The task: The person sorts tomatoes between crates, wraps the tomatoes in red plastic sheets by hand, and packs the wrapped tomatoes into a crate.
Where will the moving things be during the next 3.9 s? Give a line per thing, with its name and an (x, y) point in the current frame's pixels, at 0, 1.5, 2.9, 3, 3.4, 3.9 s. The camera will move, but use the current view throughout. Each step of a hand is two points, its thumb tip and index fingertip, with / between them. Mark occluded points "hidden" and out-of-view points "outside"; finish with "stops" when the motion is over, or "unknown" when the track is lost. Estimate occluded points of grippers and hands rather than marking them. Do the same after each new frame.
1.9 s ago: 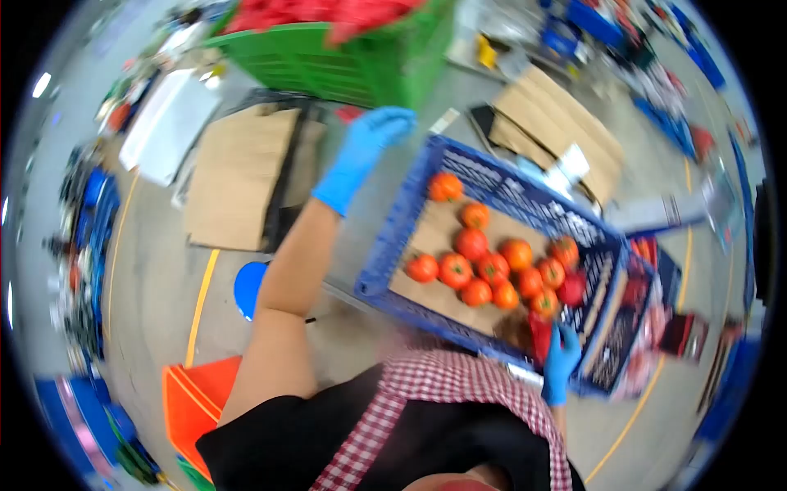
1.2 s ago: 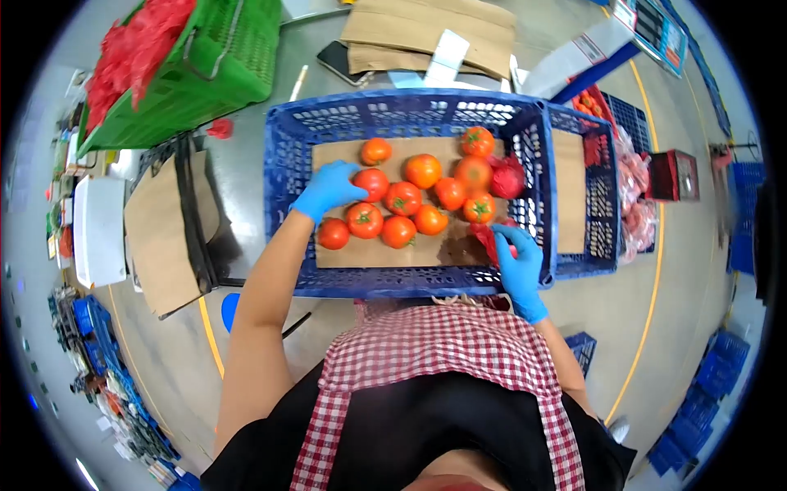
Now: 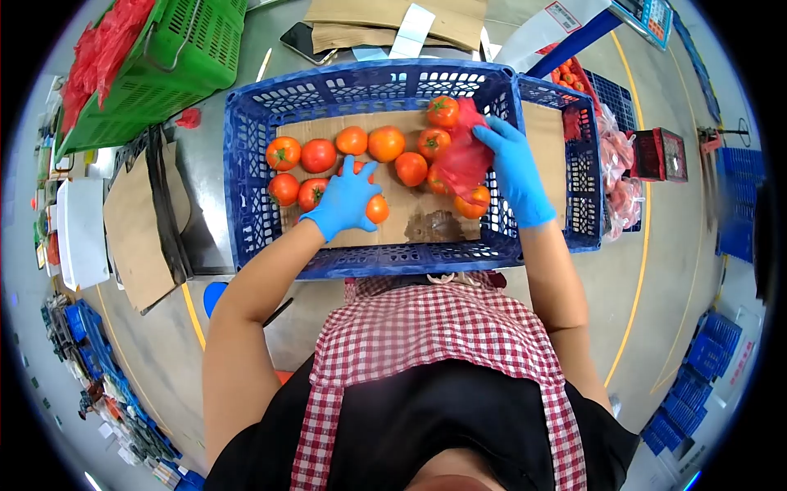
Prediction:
red plastic sheet: (462, 160) (385, 168) hidden hidden hidden hidden
red tomato: (472, 153) (472, 153) (468, 166) (514, 154) (570, 176) (561, 162)
orange tomato: (471, 200) hidden (503, 203) (545, 208) (571, 198) (553, 114)
tomato with green stem: (387, 180) (387, 180) (387, 180) (387, 180) (377, 170) (335, 170)
left hand: (367, 226)/(375, 194) (370, 185)/(384, 155) (394, 206)/(399, 167) (406, 208)/(414, 169) (416, 177)/(399, 147) (340, 174)/(386, 149)
right hand: (475, 127)/(468, 120) (405, 170)/(397, 154) (509, 172)/(470, 145) (574, 175)/(529, 129) (590, 181)/(578, 169) (571, 126)/(567, 113)

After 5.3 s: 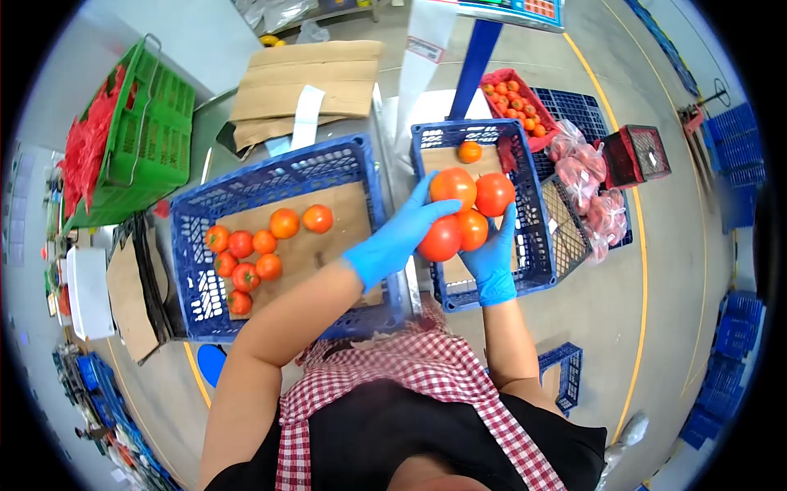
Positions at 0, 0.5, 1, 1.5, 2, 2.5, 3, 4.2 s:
red tomato: (439, 237) (473, 205) hidden hidden hidden hidden hidden hidden
tomato with green stem: (317, 218) (317, 218) (317, 218) (311, 229) (388, 201) (483, 199) (472, 225) hidden
orange tomato: (284, 223) (284, 223) (284, 223) (287, 216) (299, 207) (429, 194) (372, 215) (176, 266)
small orange tomato: (264, 242) (264, 242) (275, 245) (288, 248) (305, 253) (409, 238) (358, 269) (282, 274)
left hand: (458, 201)/(448, 178) (458, 222)/(455, 204) (288, 242)/(260, 217) (290, 231)/(277, 199) (266, 204)/(317, 205) (410, 181)/(439, 202) (330, 198)/(414, 215) (161, 282)/(184, 263)
right hand: (514, 203)/(472, 188) (491, 198)/(480, 193) (377, 173)/(375, 154) (297, 240)/(298, 220) (405, 193)/(361, 192) (517, 207)/(469, 182) (481, 214)/(470, 217) (276, 283)/(282, 259)

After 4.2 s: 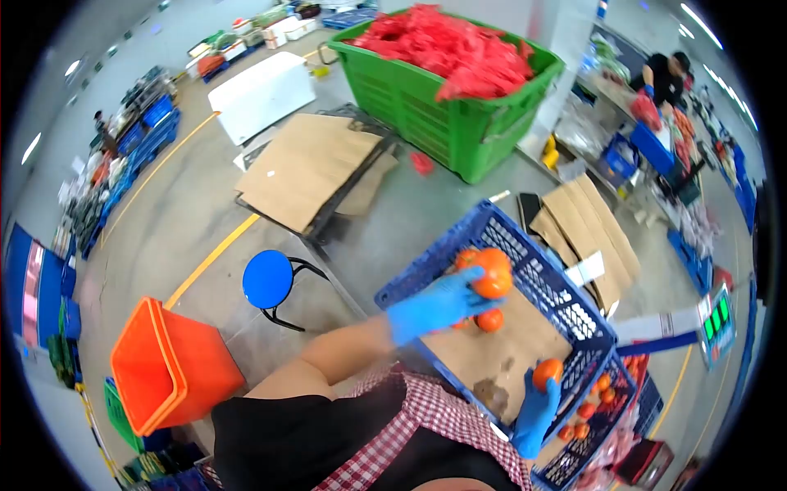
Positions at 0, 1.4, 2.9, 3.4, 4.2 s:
small orange tomato: (547, 374) (553, 401) (588, 420) hidden hidden
red tomato: (494, 286) (494, 286) (482, 286) (478, 300) (581, 371)
orange tomato with green stem: (475, 262) (475, 262) (466, 259) (474, 270) (597, 396)
orange tomato: (489, 319) (489, 319) (489, 319) (530, 347) (600, 395)
red tomato with green stem: hidden (470, 305) (483, 315) (479, 323) (572, 420)
left hand: (479, 269)/(491, 276) (470, 321)/(470, 299) (490, 301)/(482, 268) (471, 317)/(482, 289) (592, 373)/(599, 370)
right hand: (553, 382)/(551, 364) (569, 406)/(552, 387) (610, 416)/(614, 411) (474, 341)/(492, 313) (614, 406)/(603, 386)

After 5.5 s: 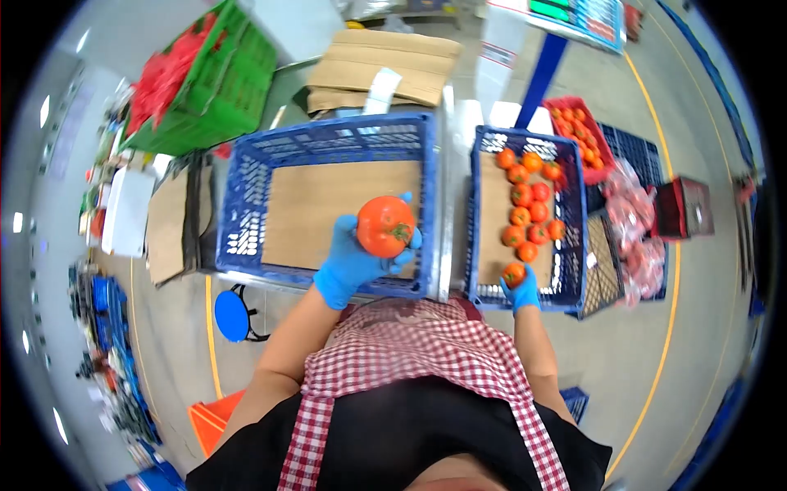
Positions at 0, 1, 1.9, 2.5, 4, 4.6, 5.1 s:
blue crate with stained cardboard liner: (332, 206) (332, 206) (386, 251) (580, 361) hidden hidden hidden
red tomato: (386, 226) (73, 224) hidden hidden hidden hidden hidden
left hand: (349, 210)/(409, 198) (106, 203)/(111, 197) (248, 269)/(262, 243) (545, 337)/(550, 336) (554, 458)/(547, 455) (524, 476)/(517, 471) outside
right hand: (526, 264)/(517, 263) (428, 251)/(428, 245) (470, 356)/(485, 334) (513, 465)/(515, 459) outside/(426, 490) (380, 426)/(375, 422) outside

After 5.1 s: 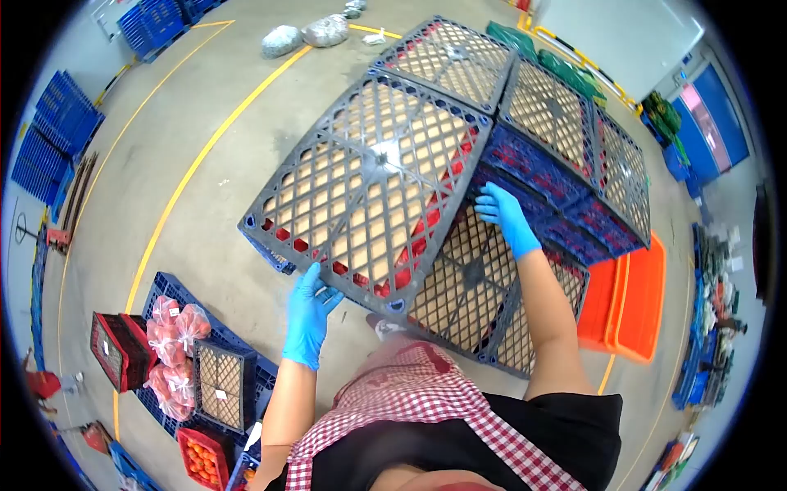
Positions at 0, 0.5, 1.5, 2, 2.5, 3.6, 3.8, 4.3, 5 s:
blue crate of red-wrapped tomatoes: (369, 196) (370, 190) (331, 254) (339, 293) outside outside outside outside outside
black lattice crate lid: (371, 187) (369, 175) (318, 252) (336, 301) outside outside outside outside outside
brown cardboard cover sheet: (366, 187) (363, 178) (321, 248) (338, 292) outside outside stops
left hand: (314, 266)/(323, 269) (313, 254)/(319, 257) (235, 305)/(249, 314) (277, 367)/(285, 363) outside outside outside outside outside
right hand: (490, 186)/(482, 191) (465, 139)/(462, 136) (410, 150)/(413, 158) (381, 194)/(386, 196) (396, 479)/(427, 475) outside outside outside outside

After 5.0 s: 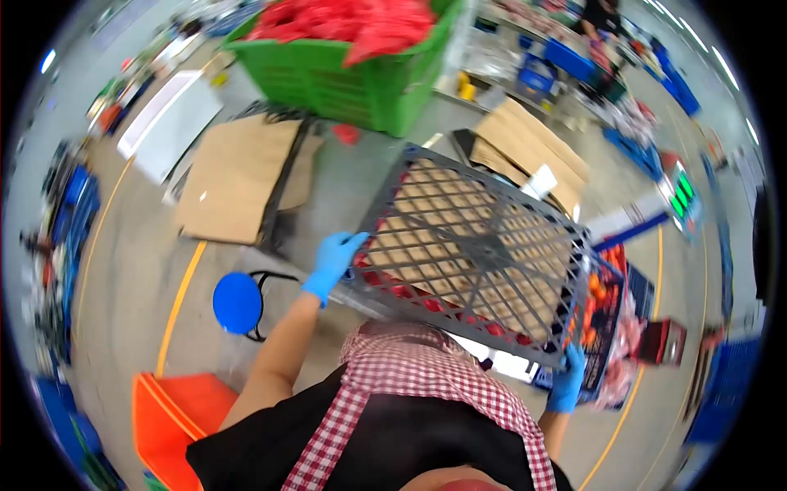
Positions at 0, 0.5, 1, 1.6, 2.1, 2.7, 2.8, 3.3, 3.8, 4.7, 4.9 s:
black lattice crate lid: (480, 249) (483, 225) (479, 243) (415, 190) (237, 176) (270, 174) stops
brown cardboard cover sheet: (473, 245) (473, 245) (473, 245) (473, 245) (473, 245) (492, 238) (493, 227) (268, 165) (286, 178) stops
orange-red tomato: hidden hidden hidden hidden hidden hidden hidden (535, 302) (534, 301) (542, 230) (542, 230)
red plastic wrapper: hidden hidden hidden hidden hidden hidden hidden (532, 304) (531, 302) (548, 327) (536, 326)
left hand: (363, 236)/(358, 249) (361, 235)/(352, 253) (364, 238)/(353, 251) (305, 238)/(314, 234) (207, 262)/(215, 262) (324, 203)/(324, 191) (351, 198)/(348, 183) (209, 248)/(206, 236) (263, 184)/(260, 177) (474, 291)/(491, 262) (475, 271)/(473, 242)
right hand: (572, 349)/(571, 342) (614, 359)/(628, 336) (587, 362)/(585, 354) (640, 331)/(628, 316) (541, 276)/(557, 268) (576, 289)/(570, 285) (593, 275)/(585, 269) (522, 312)/(544, 296) (524, 304)/(543, 295) (550, 300)/(554, 298) (488, 328)/(514, 313)

